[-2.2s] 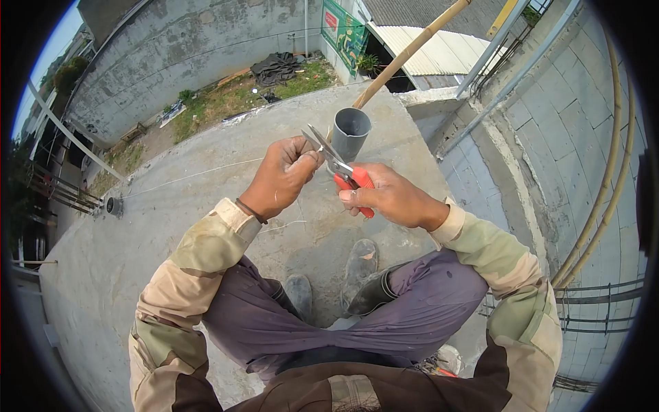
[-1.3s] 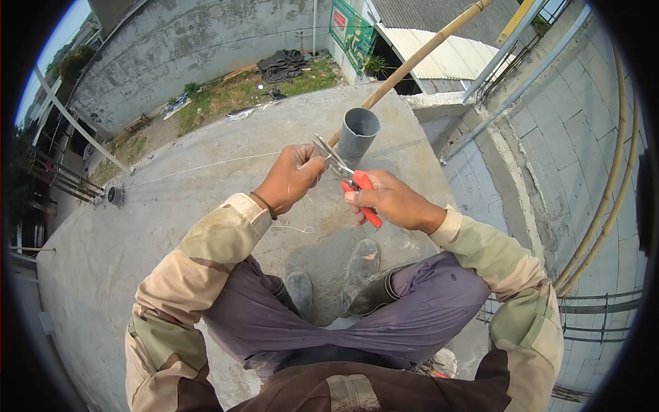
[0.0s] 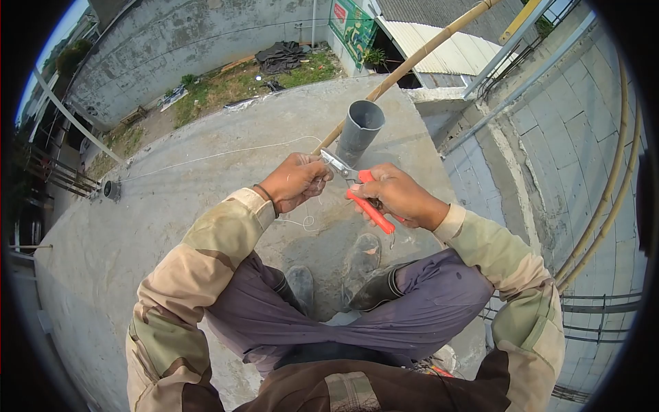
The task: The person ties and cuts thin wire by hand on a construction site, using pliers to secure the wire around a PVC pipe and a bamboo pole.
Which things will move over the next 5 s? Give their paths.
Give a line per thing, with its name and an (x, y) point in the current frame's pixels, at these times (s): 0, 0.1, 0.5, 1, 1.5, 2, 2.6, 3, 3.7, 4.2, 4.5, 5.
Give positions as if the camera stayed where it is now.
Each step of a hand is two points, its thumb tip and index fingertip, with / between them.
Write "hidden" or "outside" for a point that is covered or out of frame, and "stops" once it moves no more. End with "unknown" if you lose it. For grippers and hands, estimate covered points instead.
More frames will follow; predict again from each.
red-handled snips: (352, 178) (353, 179) (348, 185) (346, 188) (358, 180) (367, 151) (347, 171) (333, 183) (334, 185) (339, 187) (339, 184) (324, 193)
thin white wire: (323, 163) (322, 162) (328, 177) (328, 180) (323, 158) (324, 152) (320, 153) (319, 146) (320, 148) (318, 154) (317, 157) (295, 160)
left hand: (327, 170)/(328, 177) (325, 166)/(327, 173) (332, 183)/(330, 189) (333, 185)/(331, 190) (324, 163)/(320, 174) (320, 156)/(324, 142) (312, 148)/(320, 138) (309, 154)/(313, 146) (315, 156)/(315, 165) (316, 158)/(319, 159) (311, 159)/(316, 162) (298, 155)/(307, 162)
right hand: (353, 189)/(352, 197) (352, 193)/(356, 202) (345, 193)/(351, 203) (343, 191)/(349, 200) (356, 194)/(353, 196) (366, 169)/(377, 175) (352, 194)/(355, 196) (343, 218)/(316, 199) (346, 224)/(331, 208) (344, 222)/(335, 212) (350, 215)/(351, 209) (346, 220)/(352, 214)

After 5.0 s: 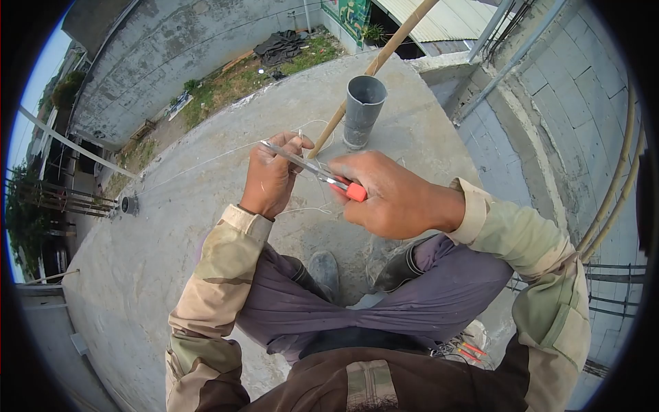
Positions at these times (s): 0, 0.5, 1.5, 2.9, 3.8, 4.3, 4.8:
red-handled snips: (324, 176) (428, 200) (419, 234) stops
thin white wire: (293, 147) (307, 147) (318, 134) (312, 153) (296, 157) stops
left hand: (296, 141)/(307, 147) (299, 134)/(319, 135) (313, 138)/(299, 96) (275, 132)/(286, 127) (219, 159)/(216, 171) stops
right hand: (347, 202)/(354, 195) (433, 210)/(437, 196) (318, 135)/(310, 138) (324, 157)/(321, 137) (367, 144)/(367, 146) (365, 139)/(366, 141) (367, 139)/(367, 141)

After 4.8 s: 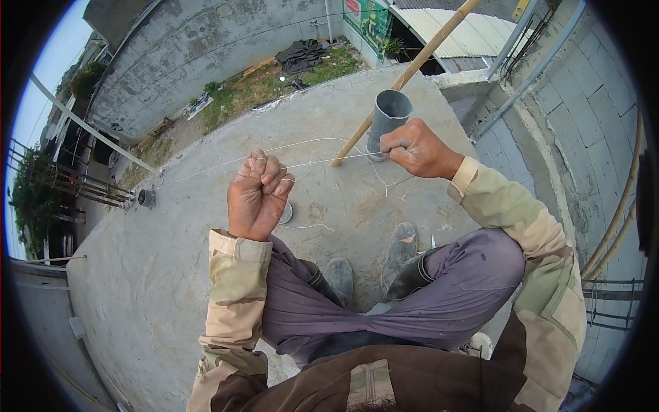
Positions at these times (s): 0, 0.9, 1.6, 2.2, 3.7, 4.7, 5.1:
red-handled snips: (433, 244) (433, 244) (433, 244) (433, 244) (449, 129) (374, 171) (370, 176)
thin white wire: (332, 159) (326, 149) (332, 156) (338, 141) (325, 157) (321, 159) (326, 164)
left hand: (262, 157)/(258, 167) (218, 179)/(226, 180) (229, 147)/(243, 158) (312, 129)/(319, 110) (329, 158)/(326, 127) (324, 170)/(327, 139) (335, 170)/(342, 155)
right hand: (396, 150)/(396, 152) (427, 139)/(425, 143) (425, 164)/(417, 160) (459, 265)/(463, 259) (449, 143)/(433, 140) (367, 195)/(373, 193) (360, 203)/(363, 199)

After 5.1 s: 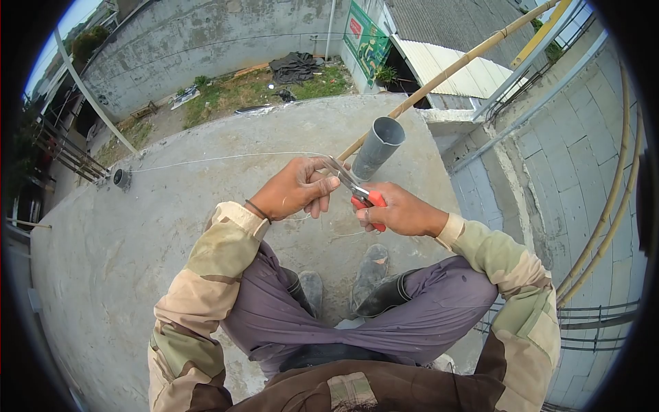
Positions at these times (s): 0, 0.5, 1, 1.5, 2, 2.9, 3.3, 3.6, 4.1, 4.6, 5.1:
red-handled snips: (361, 194) (370, 187) (401, 172) (395, 180) (392, 182) (379, 192) (382, 192) (489, 147) (415, 270) (424, 264) (424, 264)
thin white wire: (332, 175) (339, 169) (342, 173) (338, 166) (345, 162) (337, 164) (340, 170) (347, 178) (335, 166) (364, 174) (370, 212)
left hand: (342, 182)/(345, 169) (341, 172)/(335, 174) (339, 173)/(342, 191) (336, 166)/(355, 151) (347, 170)/(357, 174) (332, 183)/(340, 175) (340, 192)/(345, 185) (341, 203)/(346, 200) (329, 148)/(336, 157) (364, 152)/(373, 158) (308, 202)/(302, 189)
right hand: (358, 216)/(359, 213) (363, 213)/(367, 209) (383, 194)/(374, 188) (377, 201)/(372, 197) (374, 205)/(372, 200) (371, 219)/(368, 215) (369, 219)/(363, 212) (454, 167)/(444, 153) (411, 273)/(414, 264) (366, 211)/(361, 199) (411, 201)/(413, 205)

